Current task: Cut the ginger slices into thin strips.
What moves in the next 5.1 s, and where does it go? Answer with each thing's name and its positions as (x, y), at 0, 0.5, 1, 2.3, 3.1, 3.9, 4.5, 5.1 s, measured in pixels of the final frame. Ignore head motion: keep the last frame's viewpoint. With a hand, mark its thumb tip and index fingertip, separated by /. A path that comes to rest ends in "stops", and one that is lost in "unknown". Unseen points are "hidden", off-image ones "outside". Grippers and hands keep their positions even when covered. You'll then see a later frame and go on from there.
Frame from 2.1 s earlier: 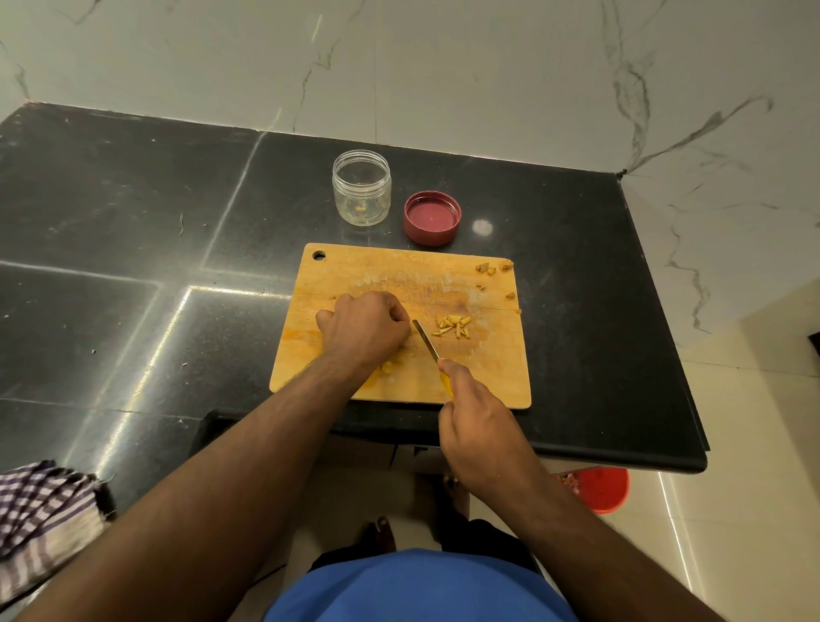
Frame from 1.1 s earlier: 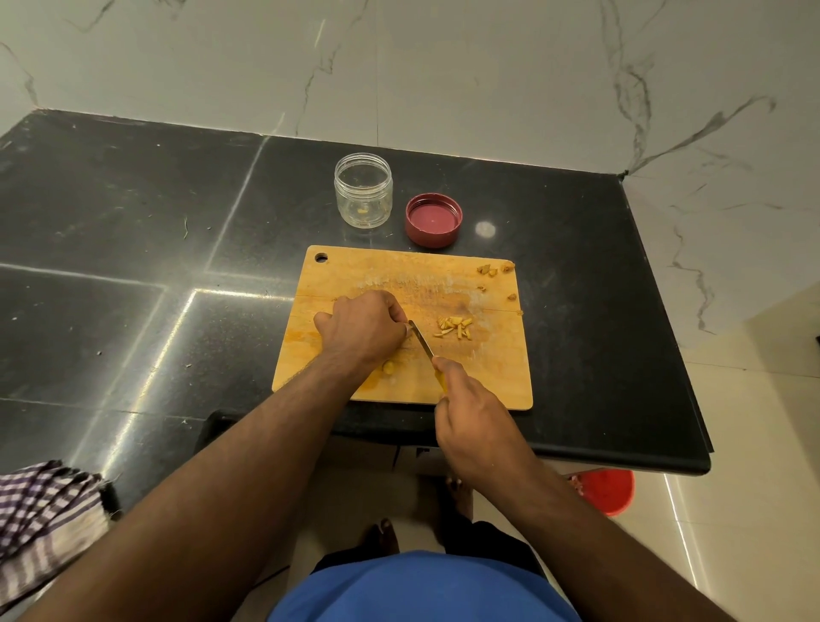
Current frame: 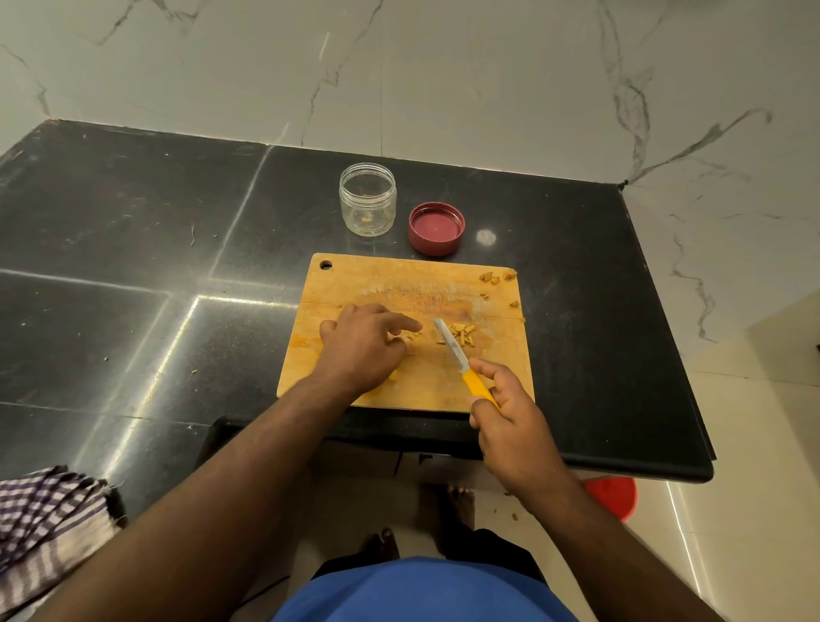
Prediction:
yellow-handled knife: (468, 371) (443, 377) (448, 383) (457, 391) (474, 389) (442, 370) (452, 372) (439, 376)
ginger slice: hidden hidden (351, 350) (369, 354) (412, 336) stops
left hand: (401, 333)/(422, 318) (362, 315)/(376, 298) (339, 316)/(350, 305) (369, 351)/(373, 346) (410, 333)/(411, 317) (410, 333)/(412, 327) (407, 334)/(409, 327) (408, 334)/(410, 334)
right hand: (476, 396)/(466, 359) (449, 405)/(438, 364) (457, 416)/(446, 374) (468, 421)/(456, 381) (481, 415)/(471, 374) (446, 395)/(440, 351) (454, 402)/(449, 357) (445, 409)/(438, 366)

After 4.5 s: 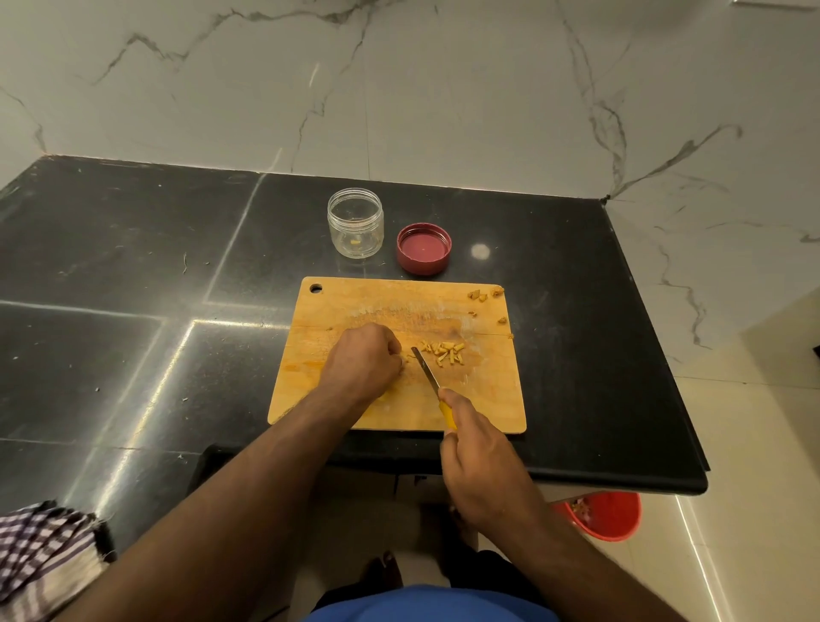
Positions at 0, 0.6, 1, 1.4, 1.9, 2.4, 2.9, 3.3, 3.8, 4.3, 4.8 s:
yellow-handled knife: (439, 392) (427, 396) (440, 396) (422, 388) (440, 392) (419, 388) (433, 397) (417, 387) (444, 399) (420, 394) (444, 406)
right hand: (443, 422)/(436, 377) (434, 430)/(426, 386) (444, 426)/(437, 380) (426, 419)/(420, 375) (445, 430)/(436, 386) (424, 418)/(417, 372) (438, 430)/(431, 382) (423, 417)/(416, 374) (446, 430)/(437, 387) (428, 422)/(418, 388) (451, 437)/(437, 404)

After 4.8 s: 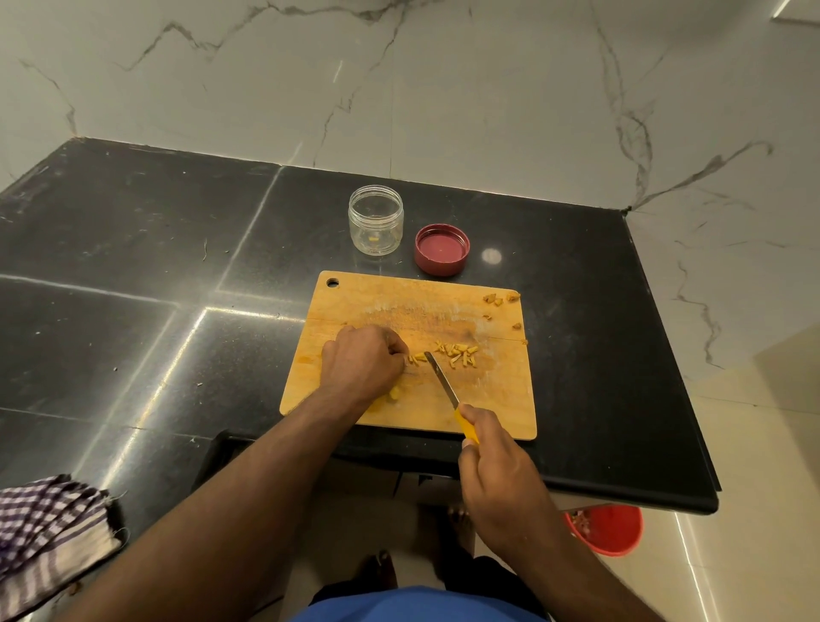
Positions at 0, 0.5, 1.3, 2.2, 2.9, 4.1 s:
yellow-handled knife: (457, 408) (448, 406) (480, 409) (462, 394) (474, 390) (458, 392)
ginger slice: hidden (368, 352) (368, 352) (370, 356) (406, 355) (427, 358)
left hand: (397, 349)/(402, 346) (364, 343)/(368, 333) (352, 343)/(364, 337) (371, 348)/(359, 353) (408, 349)/(410, 339) (420, 353)/(422, 347)
right hand: (462, 439)/(450, 405) (454, 439)/(442, 403) (486, 439)/(478, 407) (470, 423)/(459, 389) (478, 420)/(471, 382) (462, 416)/(453, 384)

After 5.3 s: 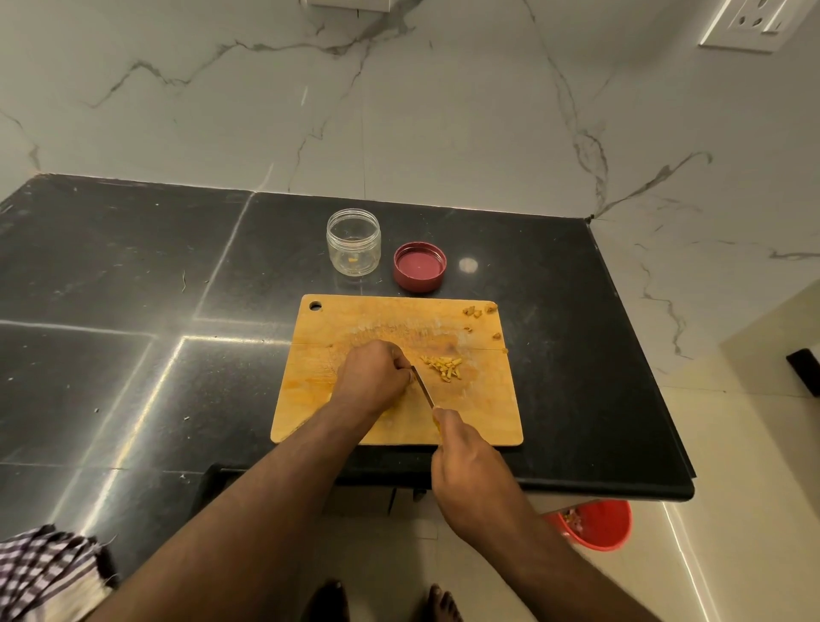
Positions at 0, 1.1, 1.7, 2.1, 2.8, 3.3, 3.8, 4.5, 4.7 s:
yellow-handled knife: (433, 409) (437, 423) (428, 404) (443, 424) (432, 421) (430, 407) (443, 430) (461, 426) (469, 437)
left hand: (406, 370)/(409, 369) (401, 373)/(406, 373) (398, 367)/(401, 370) (399, 367)/(399, 369) (398, 365)/(398, 369) (395, 367)/(397, 371) (393, 364)/(398, 368) (342, 367)/(355, 354) (341, 369)/(353, 355)
right hand: (437, 437)/(429, 405) (441, 453)/(432, 419) (434, 433)/(425, 399) (445, 453)/(435, 416) (435, 454)/(427, 419) (434, 433)/(426, 399) (448, 461)/(438, 422) (468, 456)/(456, 425) (480, 458)/(467, 425)

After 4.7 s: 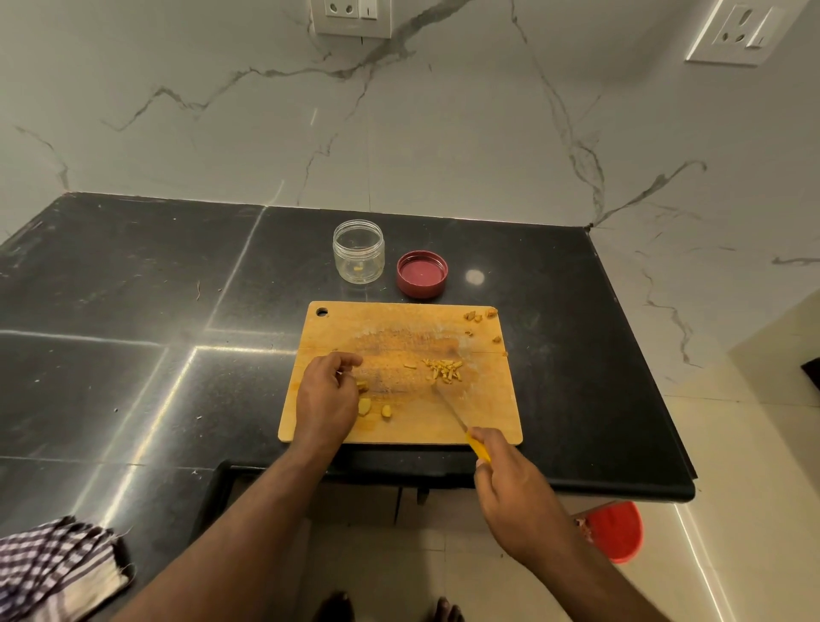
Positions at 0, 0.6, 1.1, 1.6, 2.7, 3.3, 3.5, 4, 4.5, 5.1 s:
yellow-handled knife: (468, 433) (461, 428) (450, 427) (443, 432) (437, 407) (453, 411) (457, 417) (448, 419) (431, 411) (447, 425)
ginger slice: hidden (347, 390) (345, 391) (336, 390) (381, 370) (400, 379) (400, 379) (404, 384) stops
left hand: (345, 370)/(357, 357) (335, 374)/(343, 360) (346, 390)/(342, 377) (341, 390)/(339, 385) (379, 366)/(383, 358) (394, 368)/(395, 357) (392, 379)/(394, 362) (405, 377)/(400, 371) stops
right hand: (478, 453)/(466, 422) (473, 454)/(460, 423) (459, 454)/(447, 423) (453, 458)/(443, 426) (444, 431)/(432, 399) (461, 435)/(451, 404) (462, 441)/(452, 411) (454, 440)/(444, 410) (435, 437)/(426, 402) (451, 450)/(444, 413)

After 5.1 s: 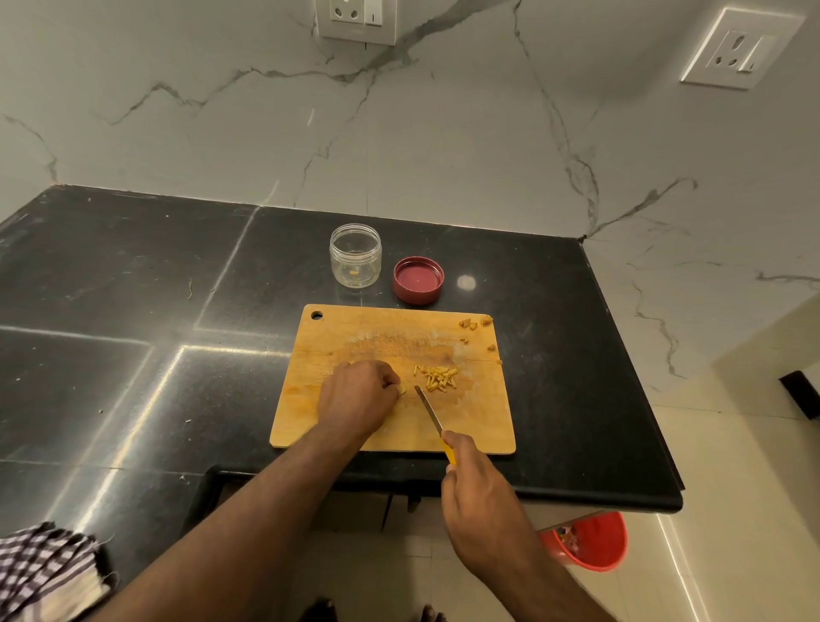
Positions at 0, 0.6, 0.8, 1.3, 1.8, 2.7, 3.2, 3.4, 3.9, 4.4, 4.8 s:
yellow-handled knife: (442, 433) (424, 422) (435, 440) (427, 422) (432, 440) (432, 442) (416, 418) (424, 436) (418, 424) (430, 439) (415, 422)
right hand: (446, 459)/(440, 422) (428, 447)/(420, 414) (438, 469)/(428, 433) (431, 446)/(423, 410) (437, 463)/(428, 427) (437, 467)/(427, 429) (420, 444)/(412, 411) (426, 467)/(418, 432) (422, 449)/(415, 413) (435, 471)/(426, 430) (419, 448)/(412, 411)

